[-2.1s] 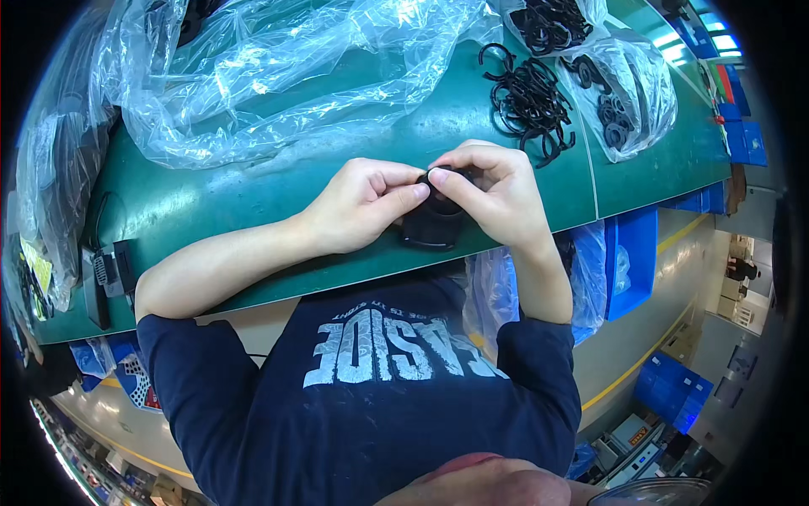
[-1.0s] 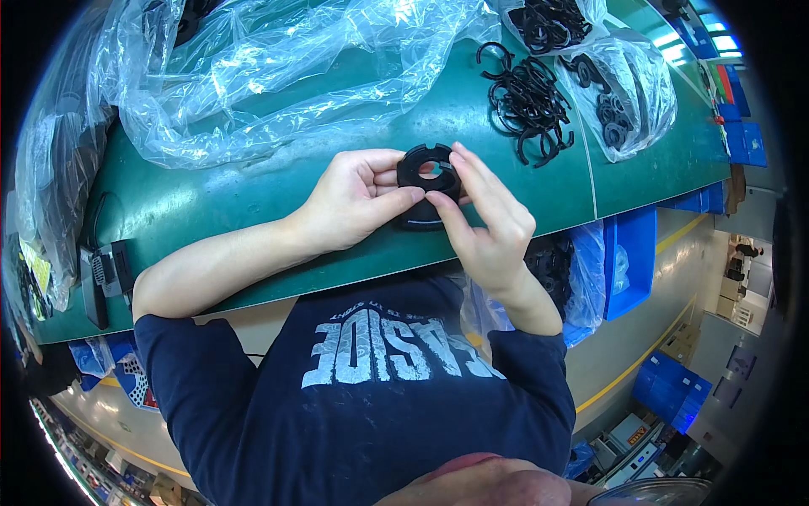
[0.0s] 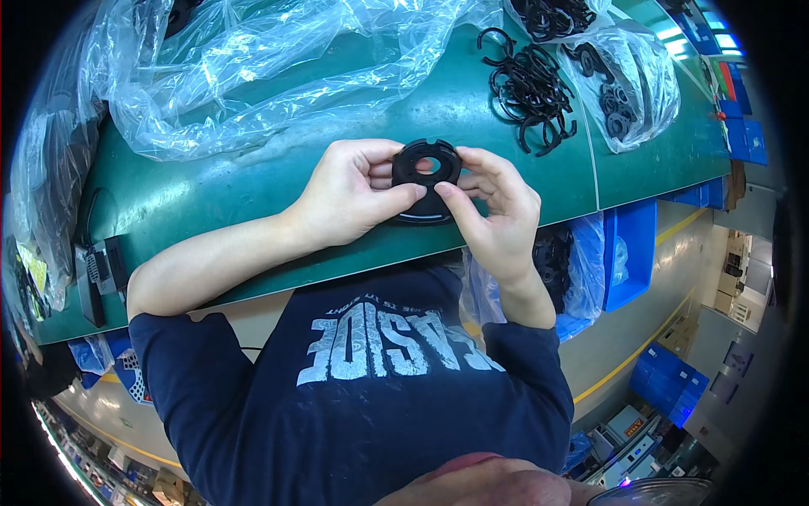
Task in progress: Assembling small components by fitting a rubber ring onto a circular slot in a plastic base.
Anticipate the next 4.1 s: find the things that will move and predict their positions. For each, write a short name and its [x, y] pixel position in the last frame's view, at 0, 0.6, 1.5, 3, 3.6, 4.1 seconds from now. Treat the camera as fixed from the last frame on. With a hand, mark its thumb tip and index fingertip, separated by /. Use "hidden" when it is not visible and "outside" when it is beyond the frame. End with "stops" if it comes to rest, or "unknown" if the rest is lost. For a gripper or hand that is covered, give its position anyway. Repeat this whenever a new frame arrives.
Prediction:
black plastic base with round hole: [426, 186] [437, 205] [422, 217] [445, 196] [447, 194] [440, 229]
black C-shaped ring: [427, 164] [432, 180] [418, 184] [446, 171] [448, 170] [439, 201]
left hand: [420, 191]/[429, 165] [427, 210]/[447, 153] [419, 179]/[433, 174] [424, 185]/[442, 177] [424, 186]/[443, 171] [427, 190]/[435, 200]
right hand: [444, 185]/[460, 152] [461, 177]/[466, 170] [437, 184]/[434, 179] [448, 183]/[452, 150] [442, 190]/[446, 158] [448, 185]/[439, 175]

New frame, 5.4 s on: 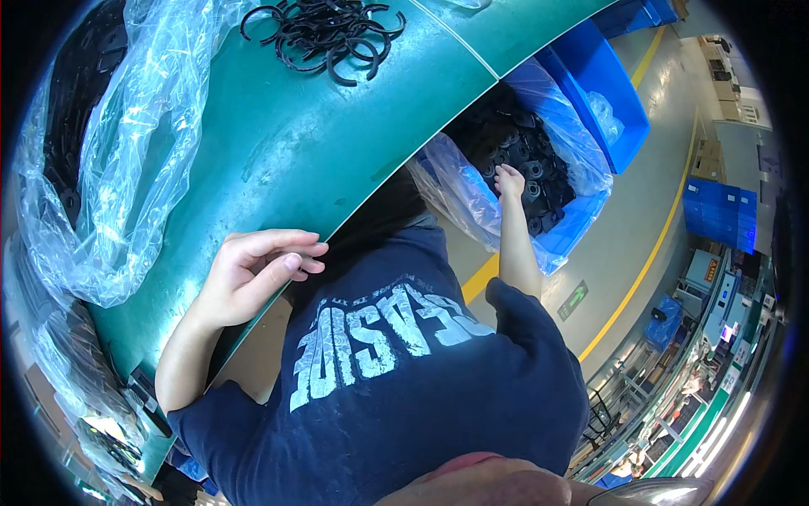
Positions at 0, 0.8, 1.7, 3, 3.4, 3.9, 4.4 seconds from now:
large clear bag of black bases: [120, 133] [120, 133] [120, 133] [120, 133] [120, 133] [95, 129] [78, 153]
left hand: [294, 256]/[315, 236] [300, 257]/[320, 241] [301, 258]/[321, 243] outside [167, 25]/[160, 8] outside [207, 22]/outside
right hand: [494, 164]/[499, 163] [466, 139]/[483, 133] [469, 152]/[473, 143] [419, 114]/[422, 102] [415, 116]/[412, 104] [413, 116]/[412, 102] outside

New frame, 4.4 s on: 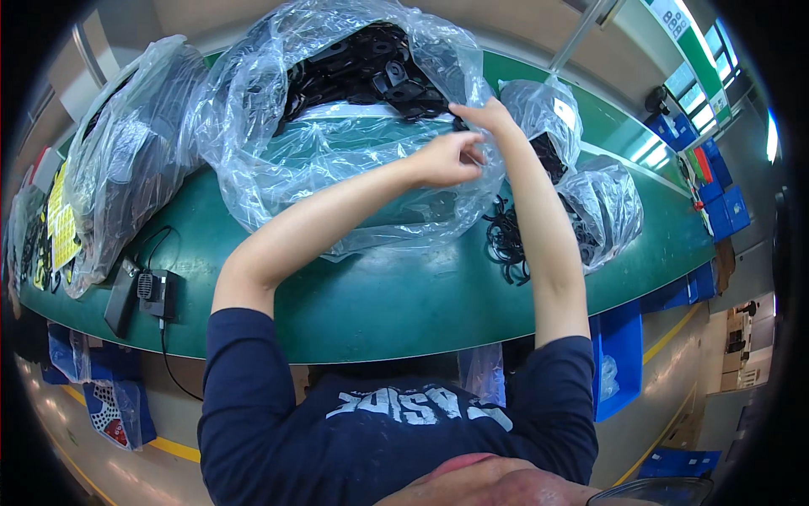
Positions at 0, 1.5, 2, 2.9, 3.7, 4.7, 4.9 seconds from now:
large clear bag of black bases: [348, 124] [329, 130] [318, 128] [345, 138] [334, 139] [337, 146] [337, 147]
left hand: [475, 170]/[484, 143] [388, 166]/[380, 138] [385, 164]/[379, 141] [383, 158]/[375, 140] [393, 157]/[385, 161] [381, 186]/[399, 168] [380, 171]/[390, 148]
right hand: [453, 110]/[490, 104] [451, 101]/[482, 86] [417, 63]/[406, 65] [472, 93]/[467, 94] [432, 118]/[439, 123] [451, 132]/[467, 128] [453, 128]/[477, 121]

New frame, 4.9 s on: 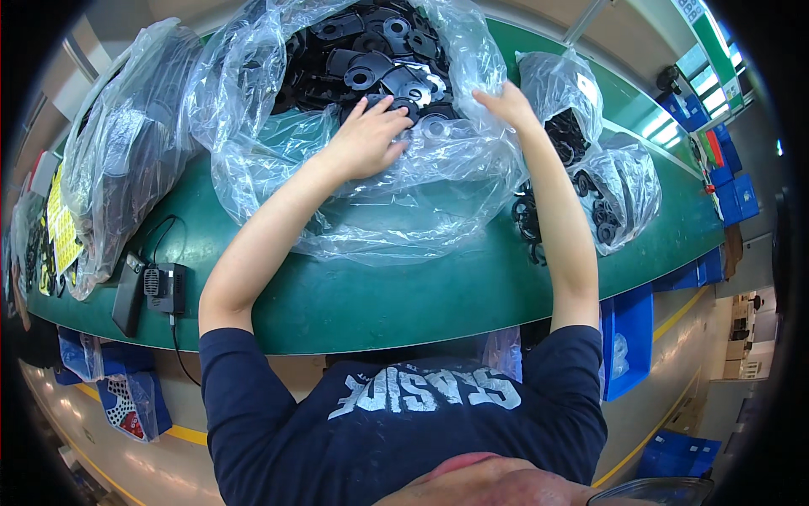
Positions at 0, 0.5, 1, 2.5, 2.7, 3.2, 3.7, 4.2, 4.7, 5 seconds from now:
black plastic base with round hole: [386, 110] [392, 114] [399, 126] [390, 108] [388, 109] [335, 100] [547, 225] [528, 278] [524, 263] [523, 260]
left hand: [399, 145]/[409, 120] [381, 129]/[386, 92] [380, 138]/[388, 109] [372, 103]/[372, 83] [367, 108]/[361, 71] [330, 99]/[322, 70] [469, 176]/[470, 175] [477, 250]/[485, 255] [473, 243]/[483, 247] [479, 252]/[488, 247]
right hand: [474, 100]/[497, 93] [527, 178]/[537, 147] [463, 225]/[477, 173] [420, 185]/[418, 163] [419, 197]/[415, 177] [419, 201]/[416, 183] [471, 202]/[465, 197] [571, 213]/[573, 207] [591, 195]/[594, 195] [531, 260]/[522, 261]

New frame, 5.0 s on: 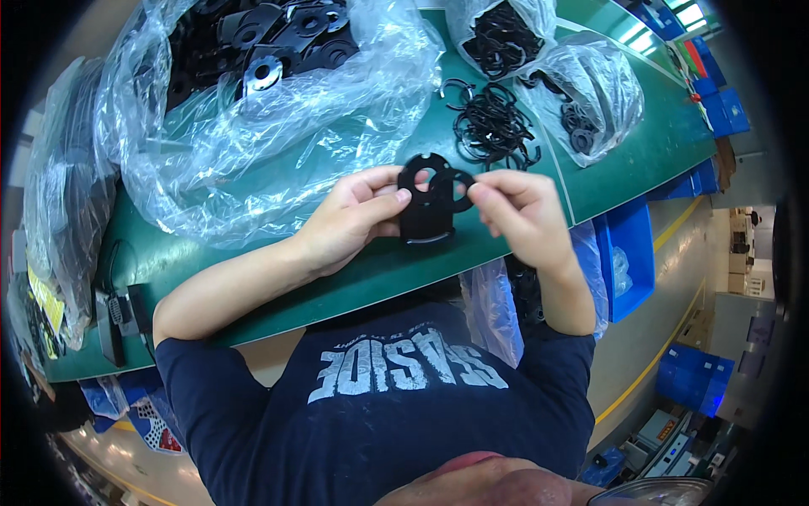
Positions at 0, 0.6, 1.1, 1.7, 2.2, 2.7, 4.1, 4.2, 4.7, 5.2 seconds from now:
black plastic base with round hole: [426, 200] [420, 214] [421, 239] [422, 243] [420, 246] [423, 258] [424, 272] stops
flat black washer ring: [455, 191] [423, 193] [426, 217] [429, 225] [428, 230] [432, 242] [435, 258] stops
left hand: [408, 189]/[425, 179] [415, 204]/[427, 193] [418, 220]/[433, 214] [419, 225]/[431, 225] [421, 229]/[430, 229] [421, 242]/[433, 241] [424, 262]/[434, 256] stops
right hand: [478, 187]/[469, 189] [445, 189]/[448, 186] [443, 214]/[440, 203] [490, 179]/[497, 174] [503, 173]/[507, 166] [528, 153]/[518, 146] [527, 101]/[515, 102] [515, 110]/[507, 114] [514, 120]/[506, 120] [522, 120]/[519, 111]

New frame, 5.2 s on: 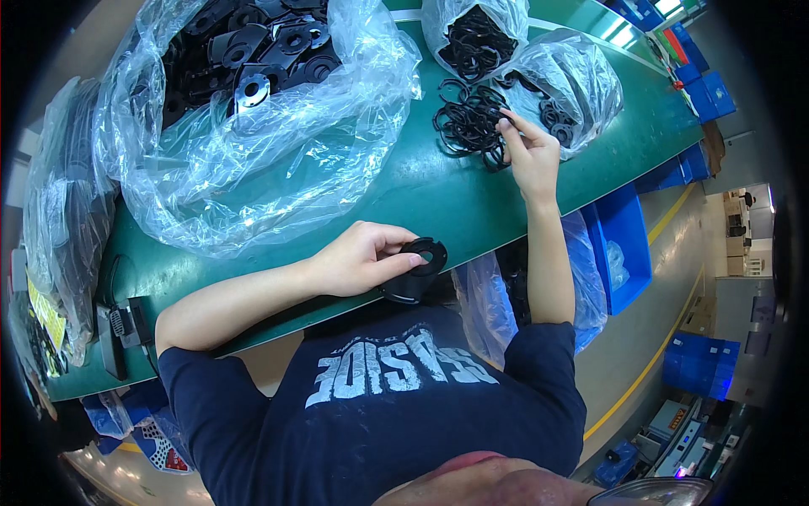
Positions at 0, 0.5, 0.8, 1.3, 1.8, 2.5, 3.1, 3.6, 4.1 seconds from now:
black plastic base with round hole: [413, 271] [417, 254] [403, 228] [408, 227] [415, 220] [410, 228] [412, 241] [410, 247] [413, 252]
flat black washer ring: [425, 256] [425, 235] [403, 209] [407, 207] [415, 202] [409, 209] [415, 223] [415, 229] [418, 233]
black C-shaped ring: [496, 145] [452, 201] [441, 195] [449, 198] [414, 196] [406, 202] [412, 216] [414, 222] [416, 226]
left hand: [418, 261]/[424, 256] [416, 232]/[427, 234] [395, 206]/[407, 212] [395, 208]/[411, 207] [398, 208]/[419, 199] [404, 211]/[420, 207] [408, 226]/[420, 220] stops
right hand: [503, 120]/[500, 112] [476, 190]/[458, 177] [468, 198]/[459, 173] [445, 210]/[453, 170] [420, 224]/[438, 170] [413, 226]/[423, 183] [419, 203]/[413, 194] [412, 211]/[408, 204] [409, 214]/[408, 209]

